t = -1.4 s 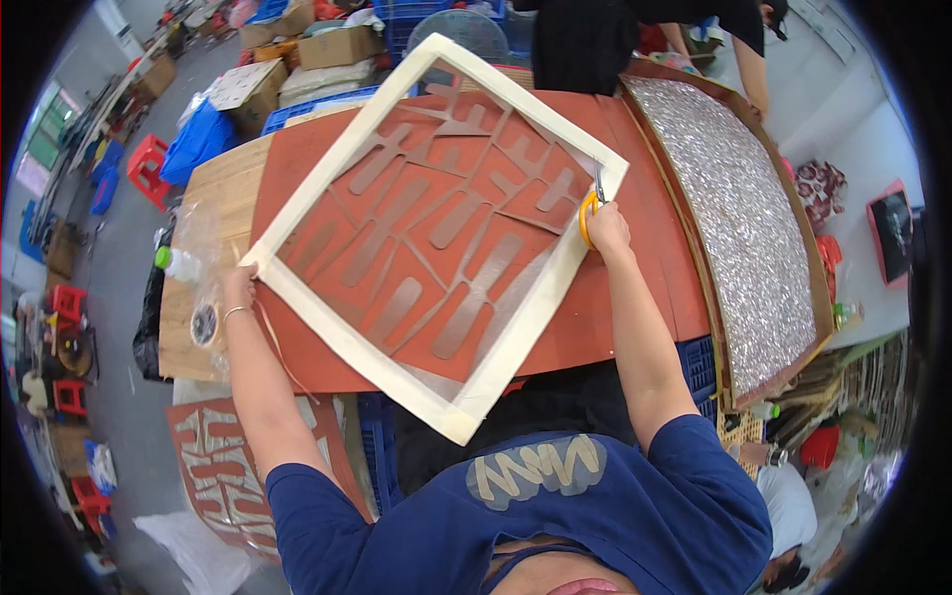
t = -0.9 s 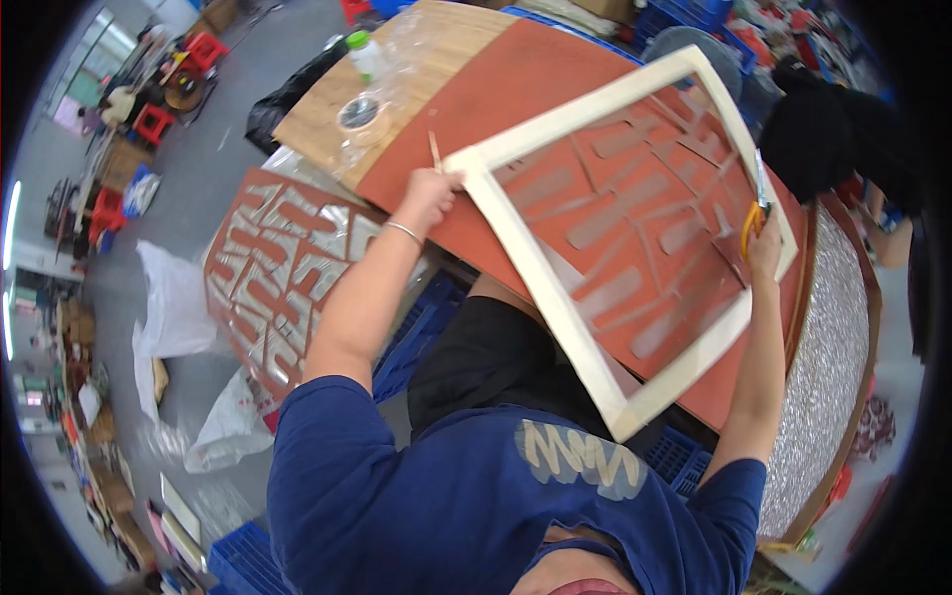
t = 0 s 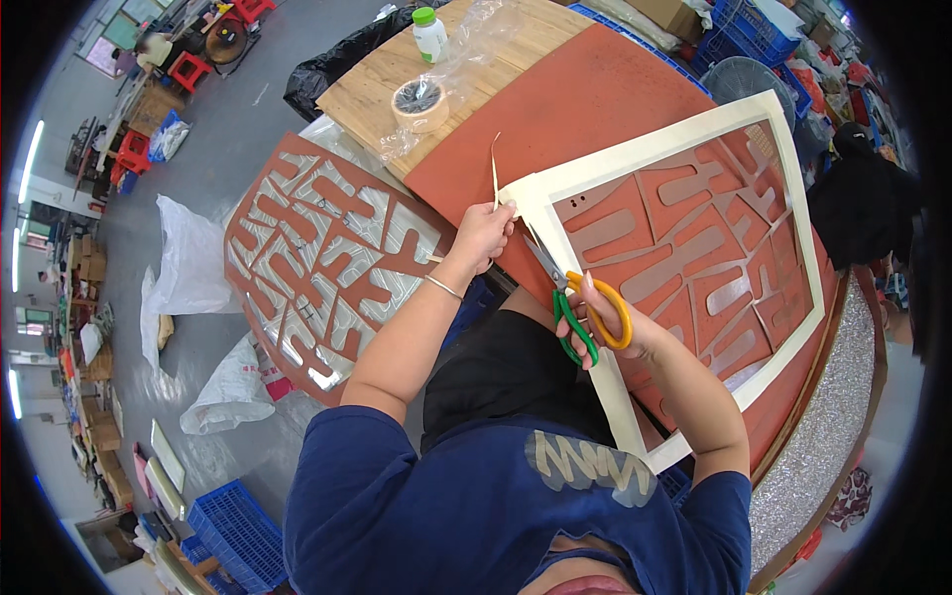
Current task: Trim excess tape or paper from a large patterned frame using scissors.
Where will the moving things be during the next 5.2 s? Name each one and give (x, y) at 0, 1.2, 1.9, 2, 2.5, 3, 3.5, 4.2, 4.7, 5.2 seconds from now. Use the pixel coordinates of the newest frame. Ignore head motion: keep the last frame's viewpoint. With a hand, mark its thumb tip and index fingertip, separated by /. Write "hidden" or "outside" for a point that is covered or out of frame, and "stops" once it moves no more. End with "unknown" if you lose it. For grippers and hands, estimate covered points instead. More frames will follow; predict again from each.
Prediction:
yellow and green handled scissors: (568, 289) (554, 263) (543, 249) (540, 245) (531, 229) (596, 240) (707, 460) (557, 297) (551, 271) (553, 272)
thin cream tape scraps: (495, 196) (493, 196) (487, 191) (487, 190) (491, 190) (450, 212) (468, 145) (499, 174) stops
left hand: (514, 205)/(513, 220) (509, 203)/(512, 217) (504, 199)/(508, 214) (503, 197)/(508, 212) (505, 198)/(509, 212) (461, 232)/(469, 230) (474, 154)/(476, 154) (519, 181)/(511, 193) stops
right hand: (583, 275)/(562, 303) (562, 254)/(552, 276) (553, 240)/(544, 261) (552, 235)/(542, 256) (543, 212)/(531, 238) (592, 253)/(596, 254) (694, 456)/(712, 453) (569, 279)/(549, 312) (559, 260)/(553, 292) (560, 259)/(552, 290)

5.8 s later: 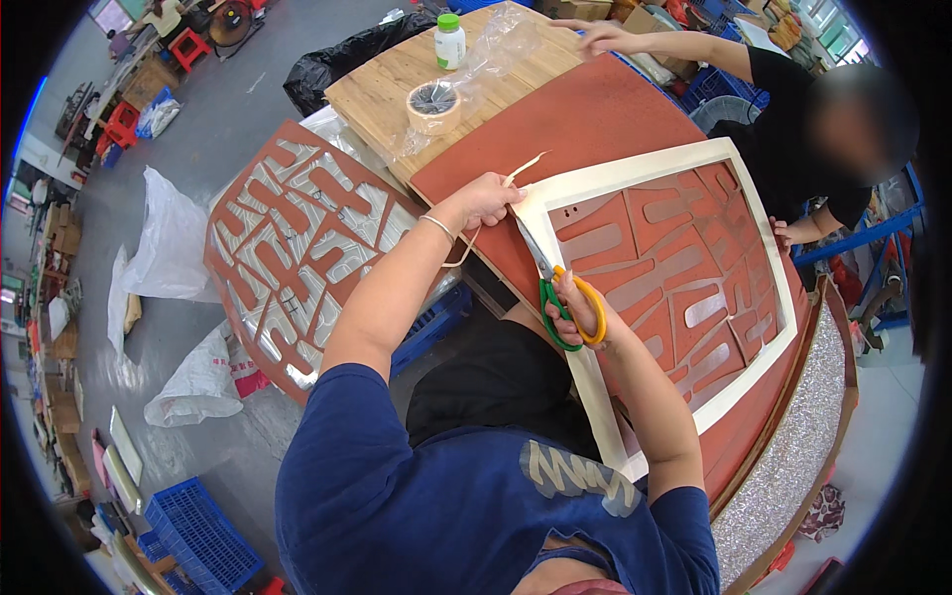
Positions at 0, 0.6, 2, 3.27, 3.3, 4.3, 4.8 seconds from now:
patterned frame with cream tape border: (672, 290) (673, 292) (711, 312) (736, 368) stops
yellow and green handled scissors: (553, 280) (580, 326) (669, 455) (657, 462) (672, 461) (583, 457) (584, 453)
thin cream tape scraps: (509, 180) (499, 212) (535, 163) (566, 365) (563, 363) (587, 397) (589, 399)
left hand: (526, 195)/(517, 198) (525, 225)/(519, 238) (540, 166)/(526, 161) (582, 389)/(581, 396) (583, 388)/(582, 395) (590, 414)/(587, 415) (596, 416)/(591, 416)
right hand: (562, 268)/(549, 290) (603, 331)/(582, 359) (648, 456)/(678, 450) (642, 471)/(669, 461) (657, 466)/(689, 460) (579, 475)/(575, 453) (577, 470)/(576, 451)

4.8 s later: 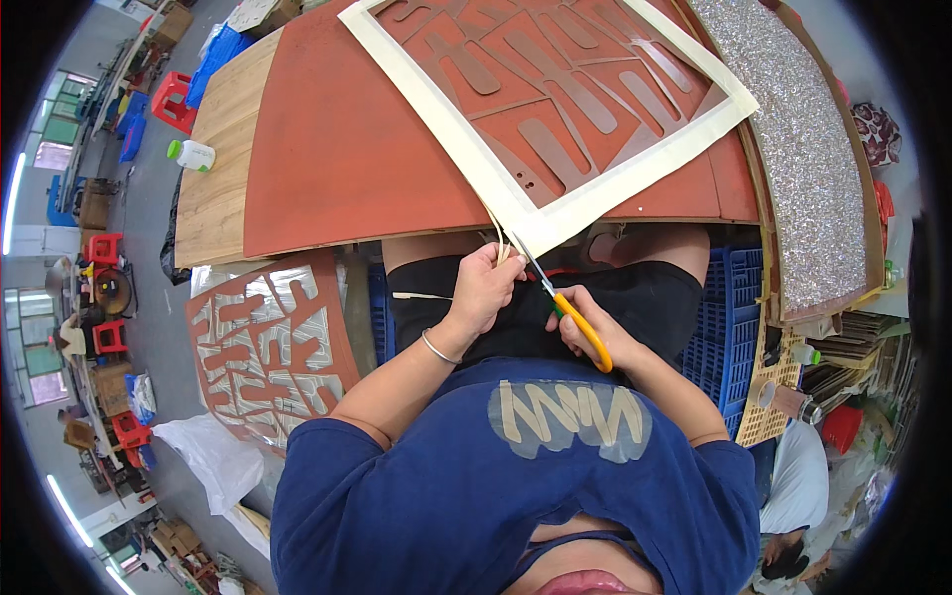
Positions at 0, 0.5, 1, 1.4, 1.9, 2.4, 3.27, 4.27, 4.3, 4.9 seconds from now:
patterned frame with cream tape border: (547, 82) (547, 82) (547, 82) (533, 81) (526, 86) (528, 85) (535, 80) (526, 61) (530, 59) (555, 81)
yellow and green handled scissors: (555, 296) (549, 294) (545, 286) (545, 286) (579, 298) (547, 278) (540, 268) (603, 168) (605, 158) (725, 214)
thin cream tape scraps: (500, 250) (492, 253) (497, 254) (476, 232) (486, 245) (480, 242) (480, 239) (351, 258) (343, 258) (360, 65)
left hand: (523, 256)/(521, 260) (513, 259)/(514, 263) (520, 265)/(518, 266) (491, 225)/(499, 233) (513, 244)/(516, 248) (503, 241)/(507, 248) (505, 244)/(506, 250) (342, 250)/(360, 256) (332, 247)/(351, 256) (357, 27)/(359, 34)
right hand: (557, 319)/(553, 300) (549, 317)/(550, 305) (549, 304)/(548, 298) (541, 310)/(548, 293) (597, 322)/(589, 316) (560, 277)/(556, 293) (551, 272)/(544, 279) (597, 200)/(618, 172) (602, 187)/(628, 152) (723, 210)/(744, 196)

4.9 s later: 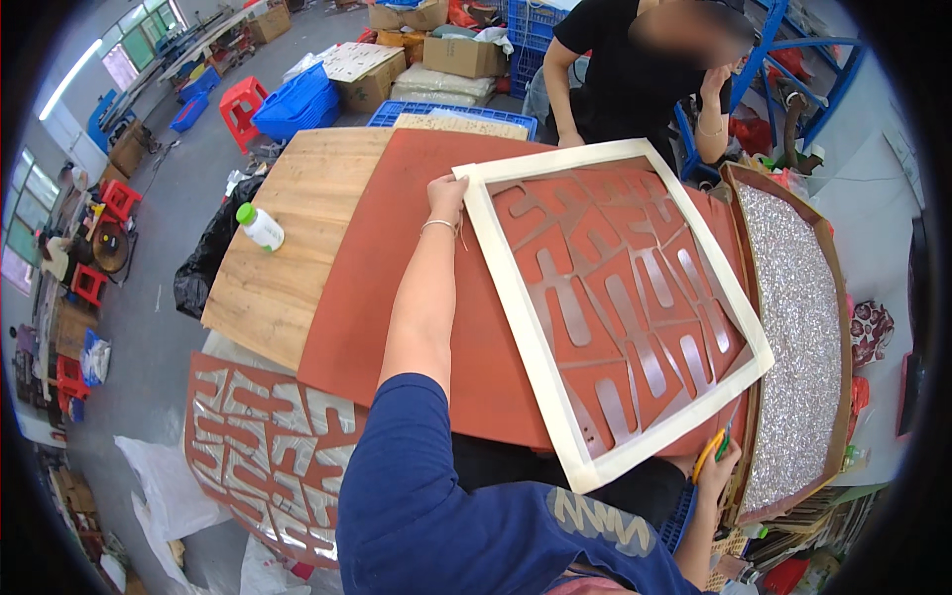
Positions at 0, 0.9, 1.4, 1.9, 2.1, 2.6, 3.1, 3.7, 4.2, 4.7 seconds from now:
patterned frame with cream tape border: (617, 290) (590, 276) (594, 283) (593, 290) (589, 286) (591, 278) (585, 278) (578, 270) (567, 268) (562, 268)
yellow and green handled scissors: (717, 443) (735, 321) (673, 391) (601, 411) (587, 417) (545, 398) (538, 391) (526, 388) (520, 388) (518, 387)
thin cream tape scraps: (458, 216) (403, 320) (420, 404) (462, 428) (475, 430) (485, 424) (486, 420) (483, 416) stops
left hand: (470, 175)/(467, 179) (394, 266)/(394, 257) (432, 375)/(443, 372) (464, 390)/(466, 401) (473, 399)/(473, 400) (473, 396)/(474, 402) (471, 396)/(472, 402) (469, 394)/(470, 400) stops
right hand: (716, 440)/(736, 431) (738, 342)/(750, 312) (672, 398)/(689, 367) (596, 435)/(602, 405) (604, 423)/(597, 421) (557, 392)/(566, 408) (554, 390)/(559, 398) (546, 389)/(547, 391) (536, 385)/(543, 393) (529, 389)/(538, 388)

